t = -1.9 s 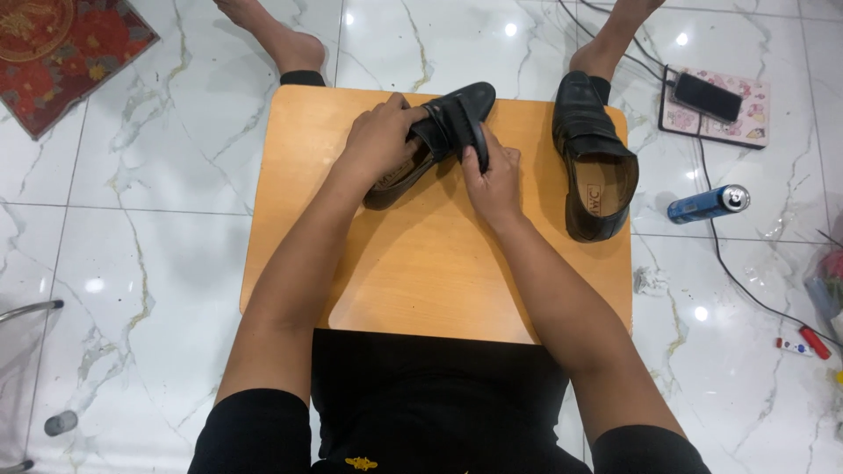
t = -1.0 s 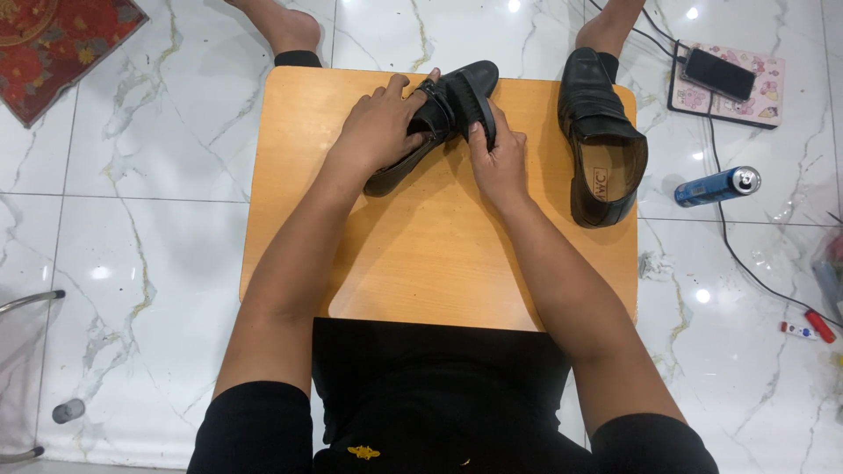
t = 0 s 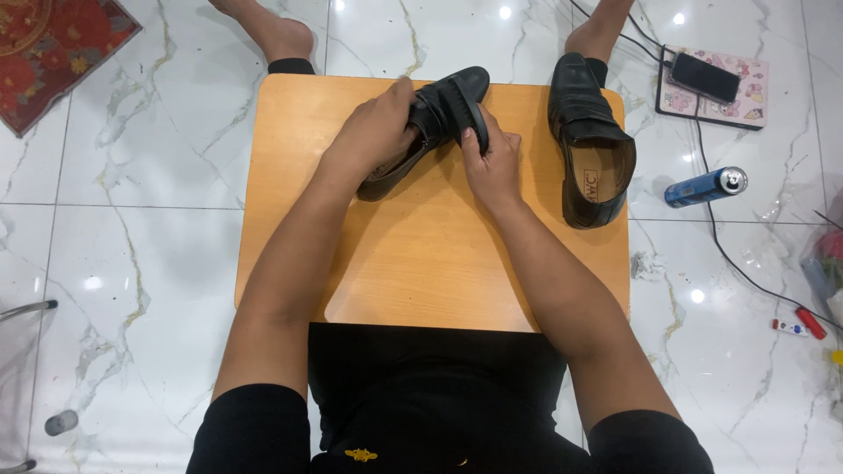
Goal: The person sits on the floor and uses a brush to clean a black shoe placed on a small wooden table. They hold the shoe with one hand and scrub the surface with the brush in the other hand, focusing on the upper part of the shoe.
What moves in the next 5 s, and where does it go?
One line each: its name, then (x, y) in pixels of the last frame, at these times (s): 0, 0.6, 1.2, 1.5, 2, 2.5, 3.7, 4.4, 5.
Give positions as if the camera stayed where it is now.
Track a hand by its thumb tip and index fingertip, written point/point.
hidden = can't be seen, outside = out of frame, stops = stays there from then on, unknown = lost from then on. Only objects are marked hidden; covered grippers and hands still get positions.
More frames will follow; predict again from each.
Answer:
black shoe brush: (466, 116) (443, 120) (462, 112) (453, 116) (445, 114) (440, 121) (443, 118) (437, 120) (475, 110)
left hand: (406, 127)/(402, 102) (402, 128)/(411, 89) (404, 130)/(409, 99) (403, 130)/(411, 93) (402, 131)/(412, 92) (403, 127)/(413, 90) (405, 133)/(417, 113) (403, 135)/(406, 94) (406, 132)/(426, 96)
right hand: (467, 133)/(469, 106) (453, 142)/(452, 109) (465, 129)/(468, 95) (461, 133)/(463, 100) (455, 140)/(458, 105) (448, 141)/(451, 104) (449, 139)/(454, 103) (438, 141)/(445, 105) (472, 124)/(484, 101)

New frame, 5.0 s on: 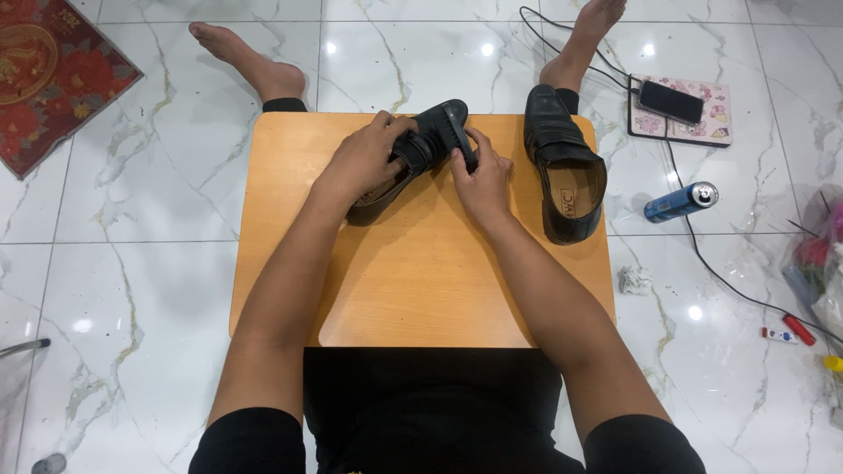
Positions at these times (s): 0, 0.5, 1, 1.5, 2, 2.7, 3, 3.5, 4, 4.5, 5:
black shoe brush: (457, 138) (452, 140) (453, 139) (454, 144) (451, 150) (452, 149) (452, 145) (433, 154) (426, 155) (446, 148) (445, 145)
right hand: (455, 151)/(465, 130) (449, 160)/(462, 134) (444, 159)/(463, 138) (439, 167)/(464, 134) (439, 166)/(456, 123) (445, 158)/(458, 127) (445, 158)/(458, 129) (432, 175)/(438, 136) (430, 171)/(432, 134) (444, 159)/(450, 124) (443, 160)/(450, 121)

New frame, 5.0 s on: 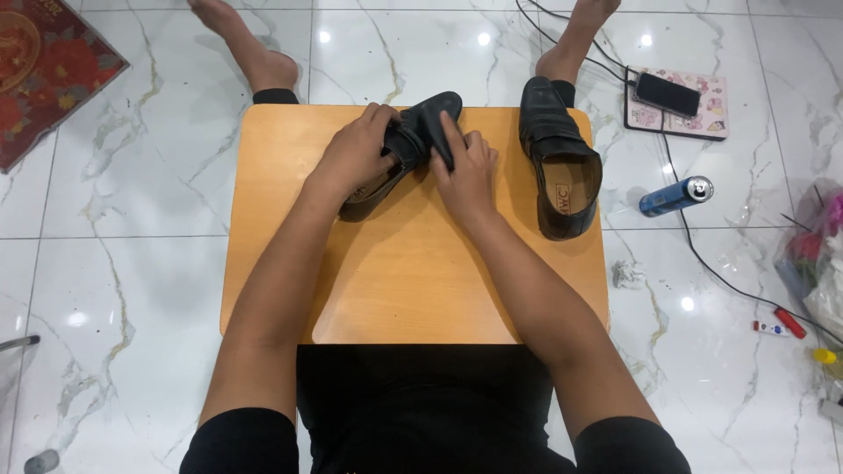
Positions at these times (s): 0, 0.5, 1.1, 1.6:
black shoe brush: (436, 137) (420, 153) (435, 137) (418, 149)
right hand: (435, 152)/(441, 113) (417, 172)/(419, 133) (434, 153)/(439, 114) (422, 171)/(420, 129)

